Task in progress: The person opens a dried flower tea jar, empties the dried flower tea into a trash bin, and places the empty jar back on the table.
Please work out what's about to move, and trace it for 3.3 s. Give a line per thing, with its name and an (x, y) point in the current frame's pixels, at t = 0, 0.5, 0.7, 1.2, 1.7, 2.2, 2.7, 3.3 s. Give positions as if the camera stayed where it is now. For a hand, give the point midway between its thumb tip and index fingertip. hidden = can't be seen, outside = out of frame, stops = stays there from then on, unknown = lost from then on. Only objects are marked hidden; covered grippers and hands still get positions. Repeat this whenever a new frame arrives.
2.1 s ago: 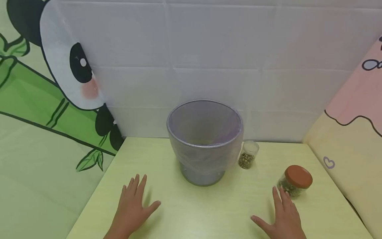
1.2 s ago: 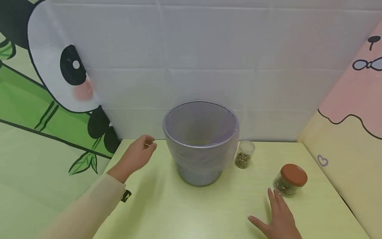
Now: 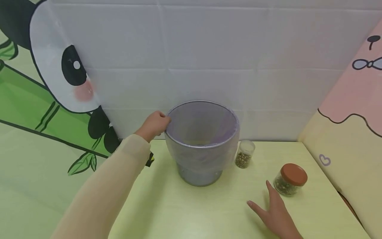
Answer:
right hand: (253, 190) (248, 178) (247, 174) (251, 158) (252, 145) (248, 144) (244, 147) (238, 150)

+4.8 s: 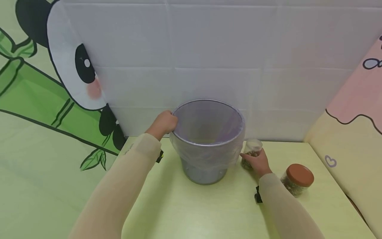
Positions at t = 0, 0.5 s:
clear plastic jar lid: (254, 144) (251, 137)

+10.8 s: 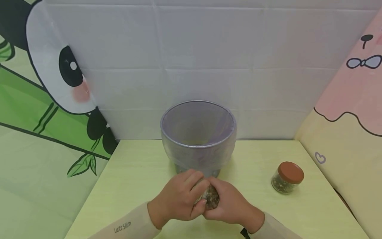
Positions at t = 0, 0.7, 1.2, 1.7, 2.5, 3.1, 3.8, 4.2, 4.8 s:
small clear jar of dried flower tea: (208, 197) (208, 194) (208, 197) (208, 200) (208, 207) (208, 201) (209, 195) (212, 199) (210, 196)
clear plastic jar lid: (199, 196) (200, 192) (199, 195) (199, 198) (199, 206) (199, 200) (202, 190) (202, 197) (202, 193)
left hand: (201, 190) (200, 184) (200, 188) (201, 194) (198, 210) (201, 198) (197, 184) (208, 196) (199, 186)
right hand: (196, 198) (197, 195) (195, 199) (195, 200) (193, 209) (194, 202) (198, 197) (197, 201) (200, 200)

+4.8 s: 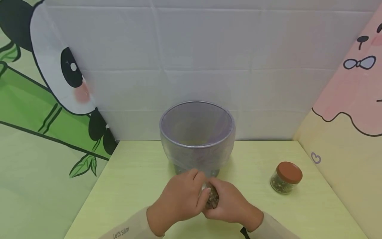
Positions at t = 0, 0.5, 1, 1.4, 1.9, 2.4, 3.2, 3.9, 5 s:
left hand: (199, 185) (199, 187) (204, 187) (203, 201) (204, 203) (205, 190) (201, 182) (207, 199) (203, 185)

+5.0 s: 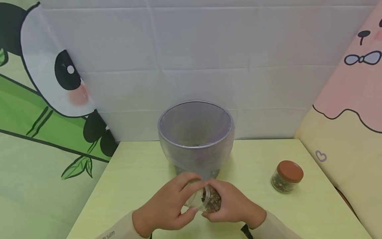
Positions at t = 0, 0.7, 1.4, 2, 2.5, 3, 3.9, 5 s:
small clear jar of dried flower tea: (208, 199) (207, 196) (214, 192) (218, 188) (219, 188) stops
clear plastic jar lid: (192, 195) (170, 181) (152, 184) (147, 187) (142, 186) (147, 184) (151, 182) hidden
left hand: (196, 192) (172, 177) (153, 178) (147, 181) (140, 184) (146, 183) (150, 181) (149, 174)
right hand: (195, 199) (198, 199) (203, 195) (206, 191) (207, 189) stops

